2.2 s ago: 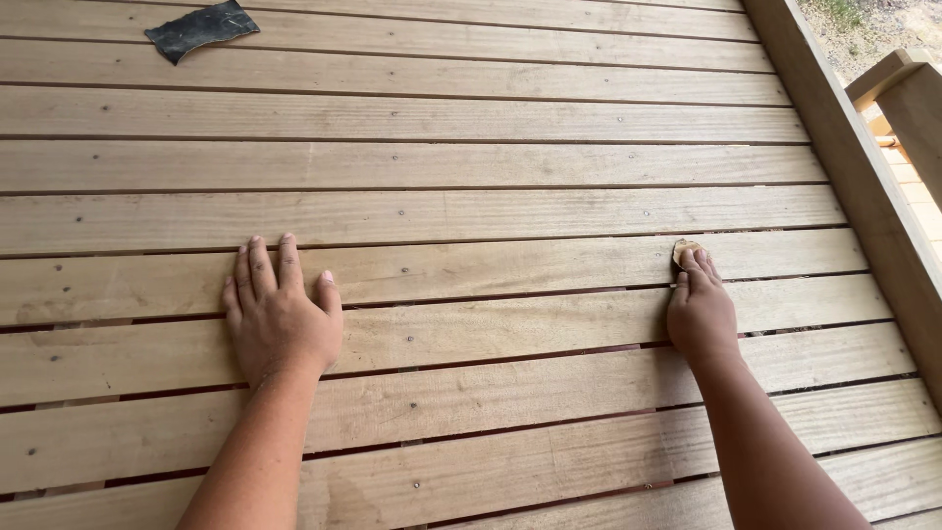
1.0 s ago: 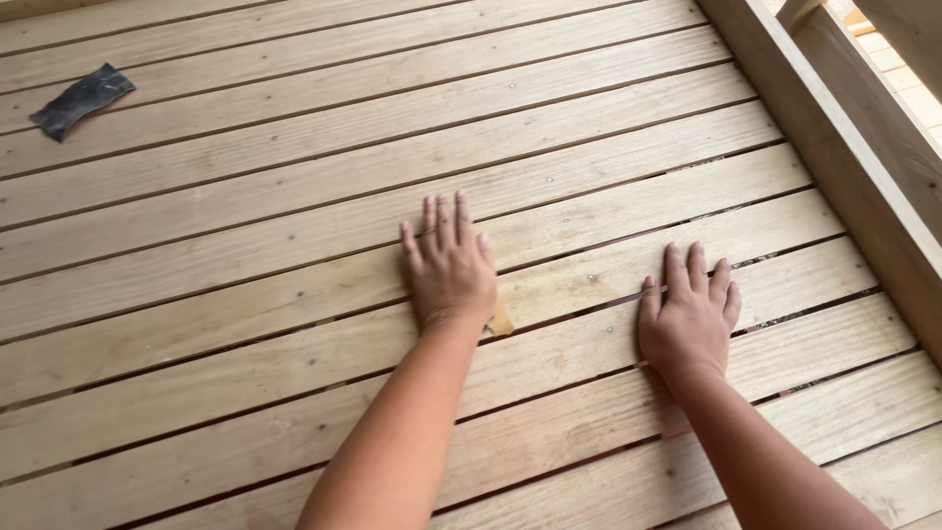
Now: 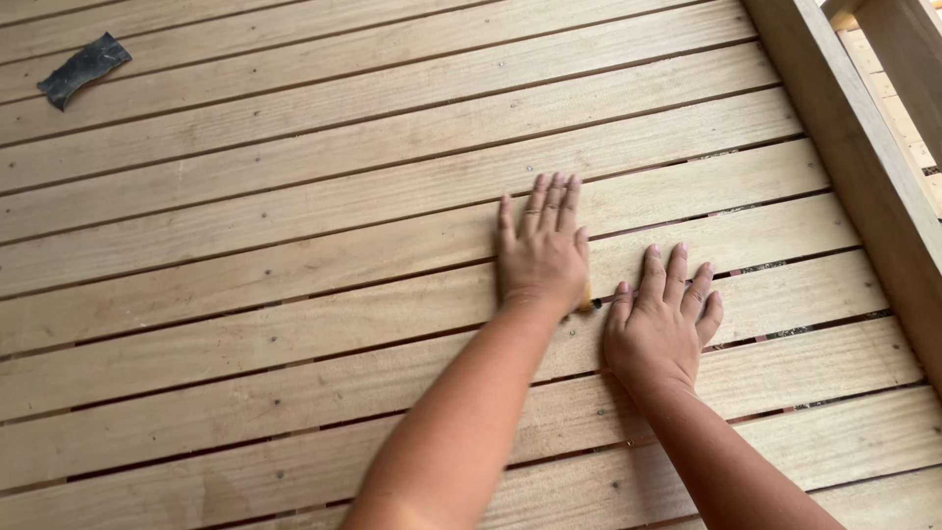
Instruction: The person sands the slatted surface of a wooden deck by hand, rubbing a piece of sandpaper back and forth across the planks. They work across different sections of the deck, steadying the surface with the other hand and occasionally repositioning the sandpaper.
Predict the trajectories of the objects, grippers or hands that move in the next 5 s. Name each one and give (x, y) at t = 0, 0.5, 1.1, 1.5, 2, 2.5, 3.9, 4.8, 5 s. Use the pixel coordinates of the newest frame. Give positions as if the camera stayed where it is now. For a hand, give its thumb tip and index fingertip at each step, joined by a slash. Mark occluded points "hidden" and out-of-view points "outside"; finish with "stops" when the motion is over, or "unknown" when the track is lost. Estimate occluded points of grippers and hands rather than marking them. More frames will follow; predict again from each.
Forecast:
tan piece of sandpaper: (578, 296) (475, 329) (350, 362) (535, 346) (341, 431) (444, 425) (227, 491) (334, 474) (497, 410)
left hand: (574, 229)/(564, 180) (474, 245)/(456, 199) (334, 276)/(300, 238) (559, 263)/(553, 216) (371, 355)/(366, 298) (485, 371)/(500, 315) (327, 422)/(313, 401) (349, 443)/(361, 384) (509, 383)/(522, 327)
right hand: (625, 285)/(659, 246) (622, 284)/(657, 245) (618, 283)/(653, 244) (639, 280)/(664, 240) (640, 338)/(682, 300) (641, 336)/(681, 302) (640, 362)/(700, 340) (639, 368)/(700, 345) (636, 371)/(696, 346)

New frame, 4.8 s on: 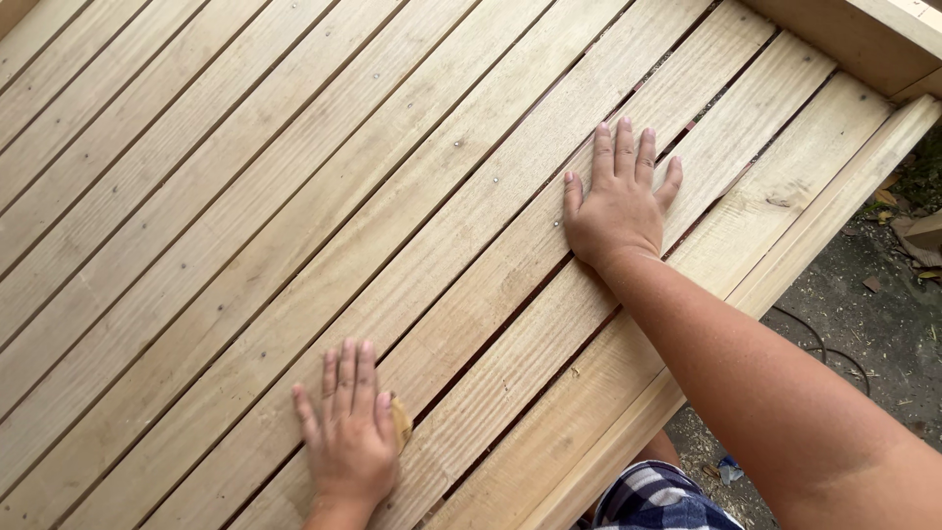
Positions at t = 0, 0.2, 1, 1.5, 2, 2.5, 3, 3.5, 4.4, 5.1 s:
tan piece of sandpaper: (393, 424) (489, 290) (523, 288) (392, 437) (491, 310) (428, 393) (469, 327) (549, 207) (454, 397) (483, 401)
left hand: (387, 393)/(363, 342) (480, 260)/(461, 210) (524, 256)/(518, 203) (395, 407)/(378, 349) (488, 285)/(468, 232) (418, 360)/(413, 340) (464, 309)/(455, 290) (527, 204)/(525, 187) (443, 375)/(441, 355) (476, 368)/(473, 374)
right hand: (570, 176)/(605, 126) (571, 180)/(603, 129) (587, 195)/(600, 143) (588, 194)/(597, 142) (587, 196)/(596, 143) (589, 195)/(600, 142) (588, 197)/(598, 142) (586, 201)/(595, 147) (593, 193)/(606, 140) (588, 198)/(599, 145)

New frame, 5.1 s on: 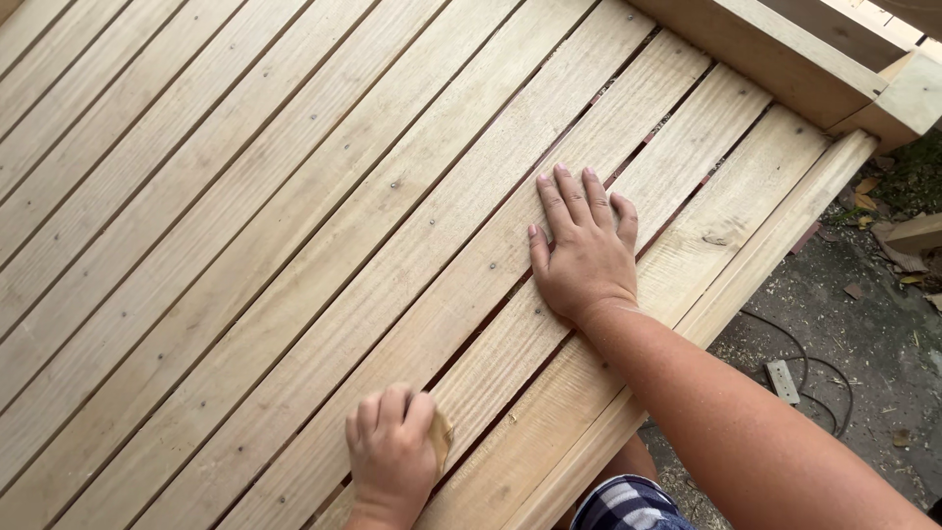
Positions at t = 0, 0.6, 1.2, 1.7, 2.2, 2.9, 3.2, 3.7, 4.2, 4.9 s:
tan piece of sandpaper: (436, 437) (427, 467) hidden hidden (400, 439) (399, 462) (412, 415) (460, 382) hidden hidden
left hand: (428, 404)/(428, 409) (423, 432)/(424, 440) (515, 266)/(498, 201) (488, 432)/(460, 360) (457, 493)/(440, 422) (451, 525)/(438, 452) (477, 473)/(458, 400) (499, 419)/(499, 371) (503, 367)/(498, 327) (499, 380)/(498, 329)
right hand: (537, 229)/(547, 175) (535, 229)/(545, 174) (537, 228)/(547, 174) (537, 229)/(547, 174) (536, 221)/(545, 168) (586, 280)/(584, 224) (586, 273)/(614, 214) (566, 249)/(601, 187) (436, 283)/(427, 229) (438, 274)/(425, 229)

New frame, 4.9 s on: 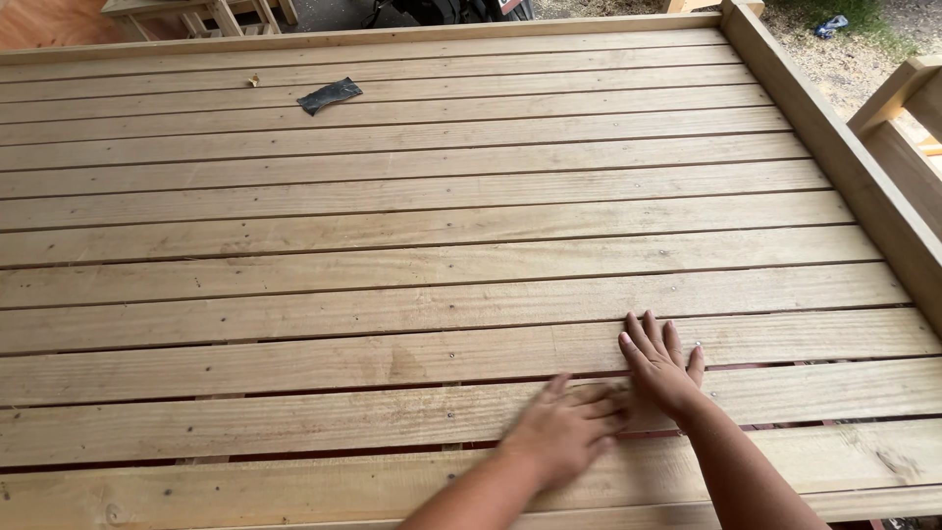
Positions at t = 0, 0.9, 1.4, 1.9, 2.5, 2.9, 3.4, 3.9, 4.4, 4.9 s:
tan piece of sandpaper: hidden (752, 394) (424, 441) (716, 428) (475, 449) (566, 435) (609, 435) (671, 428) (588, 429) (526, 439)
left hand: (620, 439)/(641, 408) (765, 438)/(783, 417) (410, 486)/(450, 468) (702, 466)/(739, 457) (483, 460)/(505, 409) (576, 448)/(603, 400) (624, 445)/(646, 390) (682, 433)/(699, 378) (604, 439)/(617, 381) (540, 447)/(560, 389)
right hand: (618, 340)/(624, 309) (779, 432)/(803, 404) (746, 437)/(798, 449) (749, 447)/(804, 461) (757, 440)/(813, 455) (751, 443)/(806, 459) (743, 443)/(800, 462) (742, 441)/(801, 459) (741, 438)/(802, 457) (737, 435)/(802, 455)

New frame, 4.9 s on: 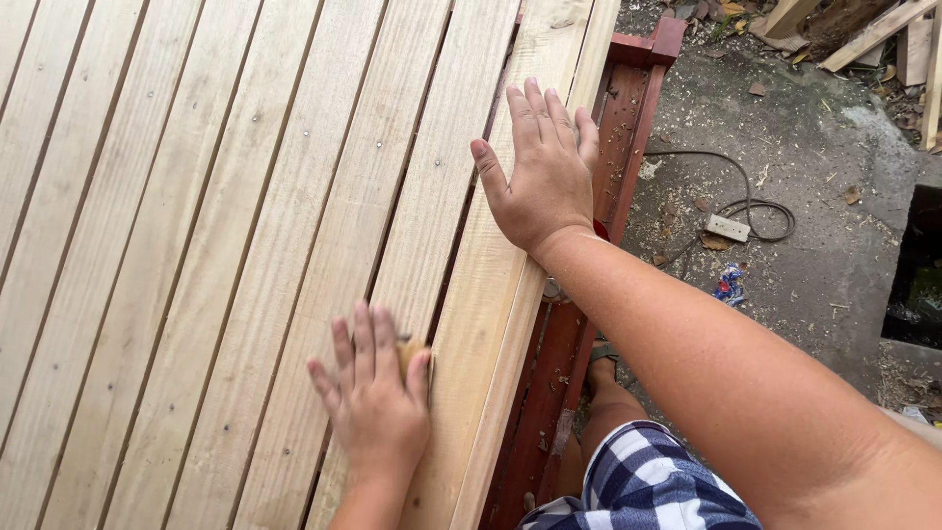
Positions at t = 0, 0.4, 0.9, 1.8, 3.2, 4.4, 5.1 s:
tan piece of sandpaper: (411, 361) (425, 302) (457, 155) hidden hidden hidden (373, 310)
left hand: (424, 348)/(374, 302) (435, 297)/(390, 256) (466, 158)/(433, 109) (474, 167)/(443, 117) (512, 268)/(495, 212) (521, 250)/(511, 206) (242, 407)/(212, 396)
right hand: (475, 143)/(518, 87) (479, 144)/(518, 90) (474, 150)/(514, 95) (476, 145)/(515, 90) (483, 140)/(516, 82) (504, 125)/(528, 79) (369, 304)/(334, 248)

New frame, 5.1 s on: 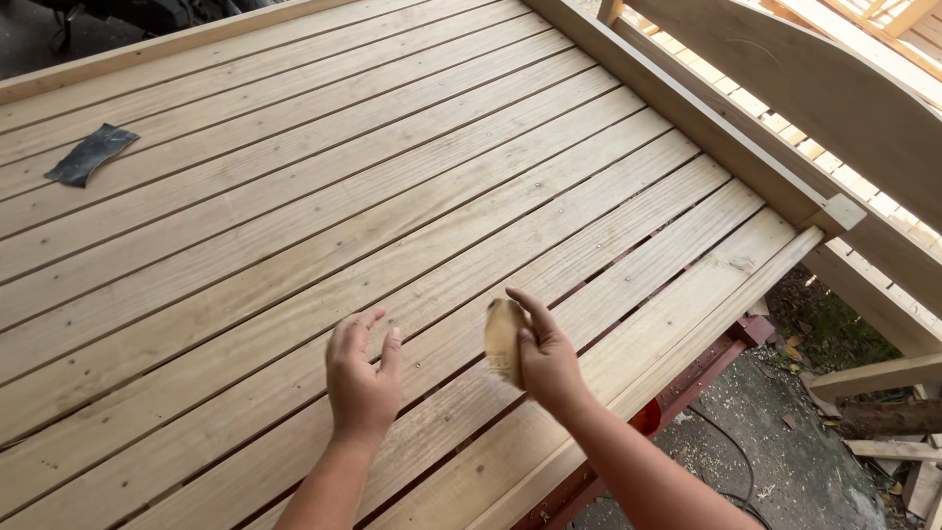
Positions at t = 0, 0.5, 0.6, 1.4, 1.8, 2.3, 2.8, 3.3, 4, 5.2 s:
tan piece of sandpaper: (503, 342) (530, 237) (491, 239) (318, 310) (497, 159) (408, 199) (305, 269) (340, 263) hidden hidden
left hand: (399, 330)/(385, 309) (367, 328)/(337, 308) (365, 330)/(336, 309) (298, 327)/(273, 309) (301, 327)/(277, 310) (298, 331)/(273, 313) (300, 328)/(274, 309) (303, 320)/(277, 301) (306, 315)/(277, 295) (298, 327)/(270, 306)
right hand: (509, 335)/(512, 288) (512, 241)/(516, 205) (486, 238)/(487, 201) (340, 295)/(331, 263) (475, 162)/(480, 135) (411, 205)/(407, 184) (325, 268)/(309, 239) (352, 274)/(340, 245) (363, 259)/(349, 230) (479, 185)/(479, 154)

